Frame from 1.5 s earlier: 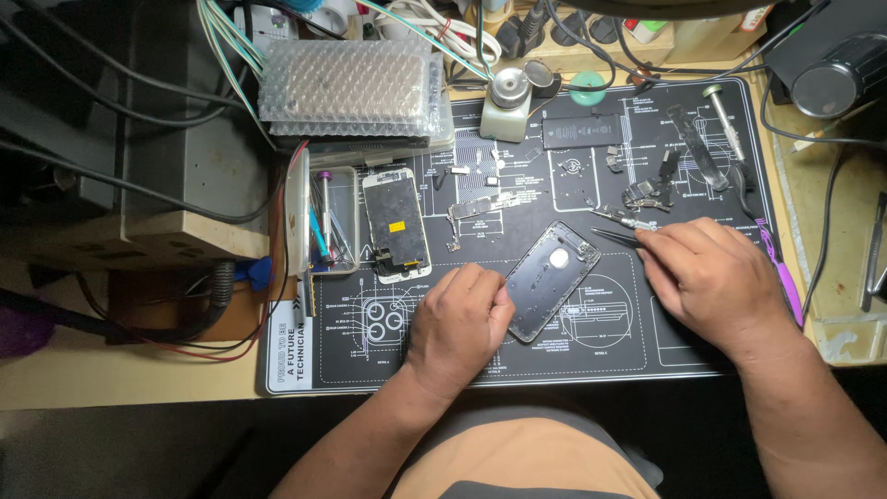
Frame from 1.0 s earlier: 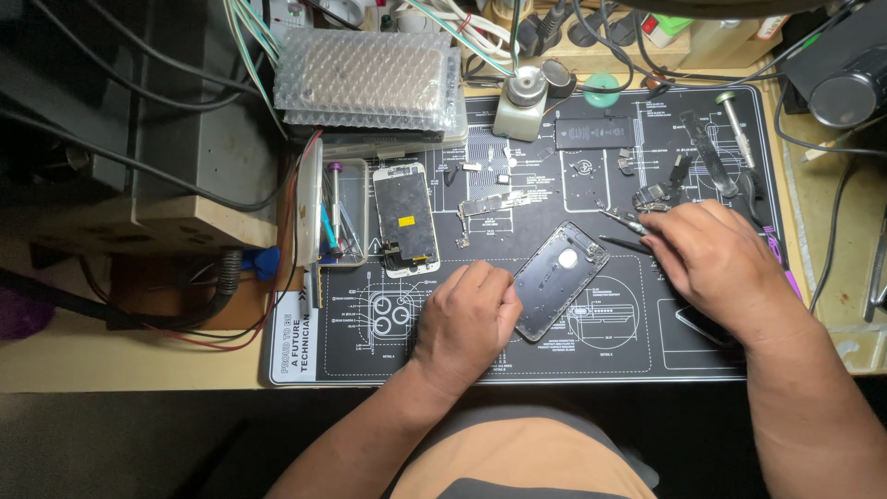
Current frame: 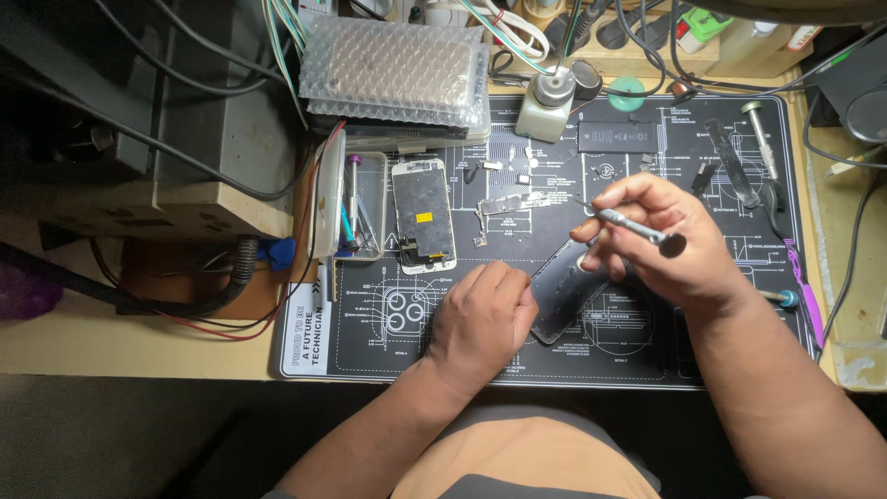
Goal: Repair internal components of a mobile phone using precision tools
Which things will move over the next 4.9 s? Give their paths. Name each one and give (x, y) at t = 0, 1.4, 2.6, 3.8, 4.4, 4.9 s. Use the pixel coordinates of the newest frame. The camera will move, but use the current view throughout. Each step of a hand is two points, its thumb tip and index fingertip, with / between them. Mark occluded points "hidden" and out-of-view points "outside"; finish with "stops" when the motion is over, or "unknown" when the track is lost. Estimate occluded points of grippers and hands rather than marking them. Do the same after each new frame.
silver precision screwdriver with black cap: (628, 225) (599, 226) (614, 254) (638, 263) (646, 312) (613, 315)
left hand: (518, 289)/(512, 303) (520, 287)/(522, 289) (539, 283)/(538, 276) (540, 286)/(535, 271) (527, 285)/(519, 303) (526, 288)/(524, 297)
right hand: (608, 232)/(605, 206) (567, 236)/(559, 228) (585, 265)/(573, 257) (603, 279)/(597, 266) (641, 346)/(612, 291) (606, 325)/(599, 297)

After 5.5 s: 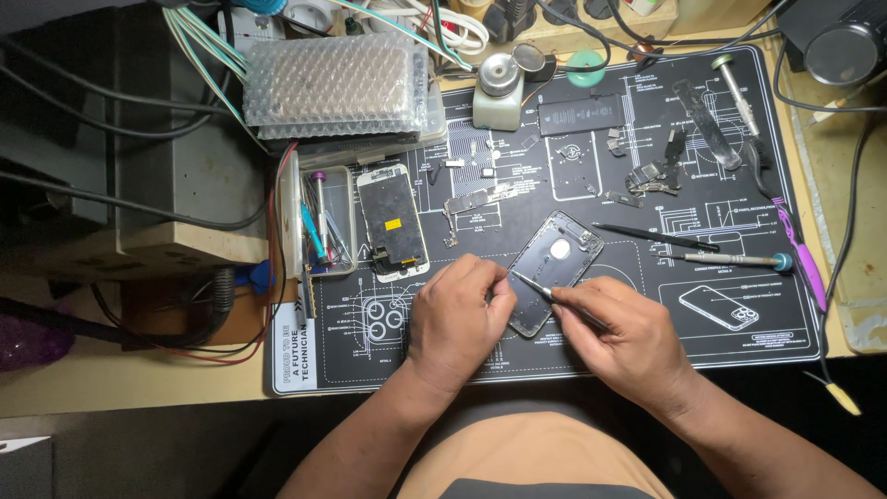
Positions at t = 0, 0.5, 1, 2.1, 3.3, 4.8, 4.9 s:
silver precision screwdriver with black cap: (563, 302) (561, 301) (564, 299) (582, 283) (586, 277) stops
left hand: (496, 285)/(496, 290) (494, 282)/(500, 286) (496, 282)/(500, 284) (508, 237)/(534, 249) (512, 238)/(523, 239) (521, 251)/(530, 242) (521, 251)/(530, 242)
right hand: (561, 310)/(552, 295) (560, 304)/(546, 296) (563, 304)/(551, 296) (584, 283)/(573, 279) (586, 276)/(574, 269) stops

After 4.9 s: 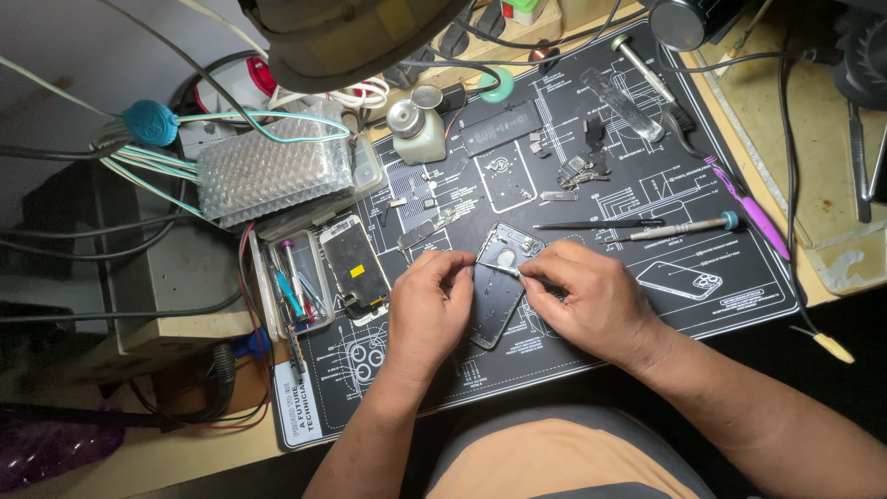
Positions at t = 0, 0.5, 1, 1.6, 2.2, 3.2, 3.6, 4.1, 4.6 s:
dark grey phone back housing: (502, 284) (500, 284) (498, 282) (497, 282) (495, 281) (493, 282) (492, 282) (484, 316) (469, 325)
silver precision screwdriver with black cap: (527, 277) (527, 277) (525, 278) (524, 277) (524, 277) (518, 272) (518, 272) (543, 268) (502, 285)
left hand: (465, 270)/(473, 260) (464, 270)/(474, 259) (465, 272)/(472, 250) (465, 272)/(473, 243) (463, 271)/(473, 243) (460, 272)/(472, 246) (460, 273)/(472, 245) (456, 308)/(468, 279) (416, 311)/(419, 277)
right hand: (527, 277)/(520, 275) (528, 277)/(521, 273) (523, 279)/(516, 275) (524, 280)/(524, 272) (520, 272)/(521, 271) (515, 277)/(516, 270) (514, 277)/(514, 268) (540, 273)/(533, 262) (492, 291)/(486, 284)

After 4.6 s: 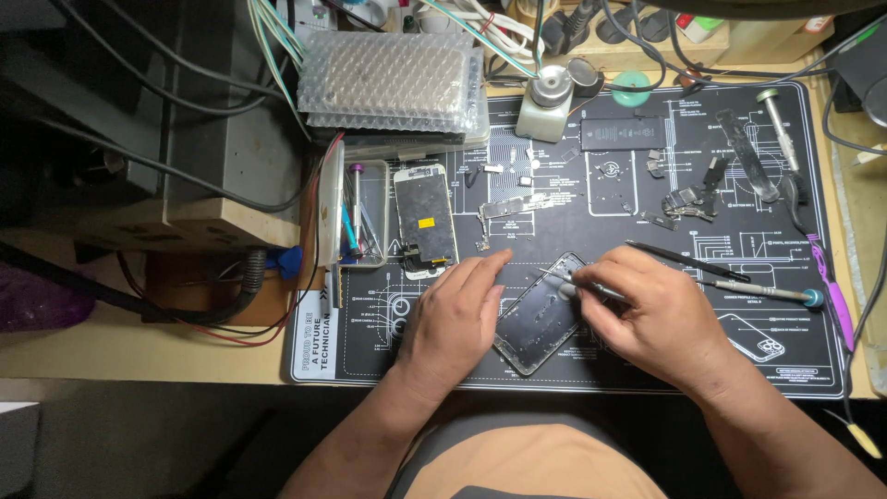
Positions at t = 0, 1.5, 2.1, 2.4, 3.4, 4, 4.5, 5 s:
silver precision screwdriver with black cap: (593, 288) (580, 258) (582, 281) (586, 283) (641, 301) (608, 303) stops
left hand: (496, 286)/(511, 253) (501, 269)/(496, 251) (508, 245)/(528, 251) (515, 247)/(531, 251) (543, 274)/(545, 262) (549, 277)/(557, 262) stops
right hand: (580, 290)/(577, 282) (572, 260)/(569, 254) (578, 288)/(571, 277) (580, 288)/(571, 279) (620, 299)/(620, 290) (616, 312)/(608, 305) stops

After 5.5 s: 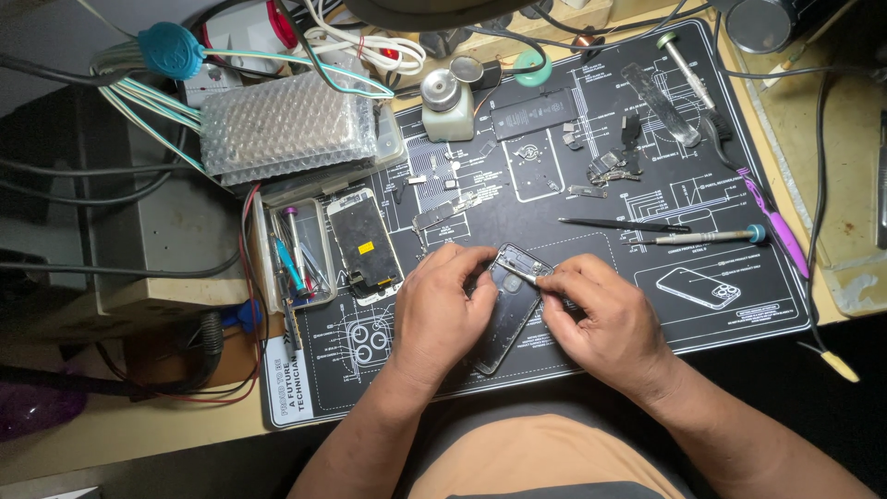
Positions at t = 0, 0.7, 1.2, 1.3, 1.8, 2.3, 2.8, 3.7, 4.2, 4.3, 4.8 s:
dark grey phone back housing: (504, 309) (504, 309) (503, 309) (502, 310) (503, 309) (501, 309) (500, 309) (491, 311) (541, 295) (559, 303) (569, 323)
silver precision screwdriver with black cap: (546, 286) (545, 285) (543, 290) (544, 292) (543, 287) (541, 285) (541, 284) (525, 349) (572, 362) (588, 350) (601, 293)
left hand: (484, 277)/(493, 253) (484, 277)/(495, 255) (481, 276)/(495, 255) (482, 277)/(496, 256) (481, 277)/(496, 256) (481, 276)/(495, 255) (480, 277)/(495, 256) (423, 254)/(432, 234) (419, 277)/(426, 259) (426, 278)/(433, 260) (459, 284)/(468, 265)
right hand: (550, 293)/(539, 290) (549, 289)/(534, 287) (544, 293)/(535, 281) (533, 300)/(539, 281) (541, 289)/(542, 287) (537, 286)/(537, 272) (537, 290)/(539, 274) (509, 361)/(500, 328) (560, 374)/(574, 366) (586, 365)/(598, 348) (598, 310)/(580, 284)

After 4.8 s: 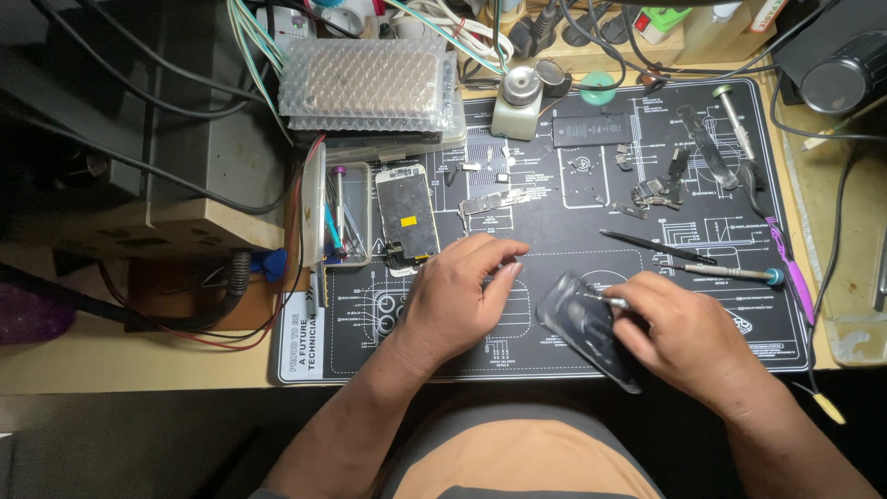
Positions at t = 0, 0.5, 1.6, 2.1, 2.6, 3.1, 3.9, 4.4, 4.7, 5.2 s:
dark grey phone back housing: (592, 330) (584, 339) (564, 311) (561, 311) (557, 311) (545, 310) stops
silver precision screwdriver with black cap: (628, 306) (622, 310) (582, 310) (577, 313) (572, 305) (574, 264) (546, 269) (540, 281) stops
left hand: (514, 268)/(524, 252) (550, 365)/(578, 270) (544, 343)/(526, 296) (542, 346)/(529, 293) (536, 344)/(522, 294) (525, 348)/(509, 301) (454, 266)/(462, 251) (480, 258)/(499, 261) (480, 260)/(491, 265) (480, 258)/(489, 265)
right hand: (622, 322)/(609, 296) (621, 326)/(612, 308) (572, 310)/(554, 301) (569, 313)/(549, 299) (564, 313)/(548, 289) (574, 276)/(560, 257) (545, 286)/(532, 277) (544, 298)/(537, 280) stops

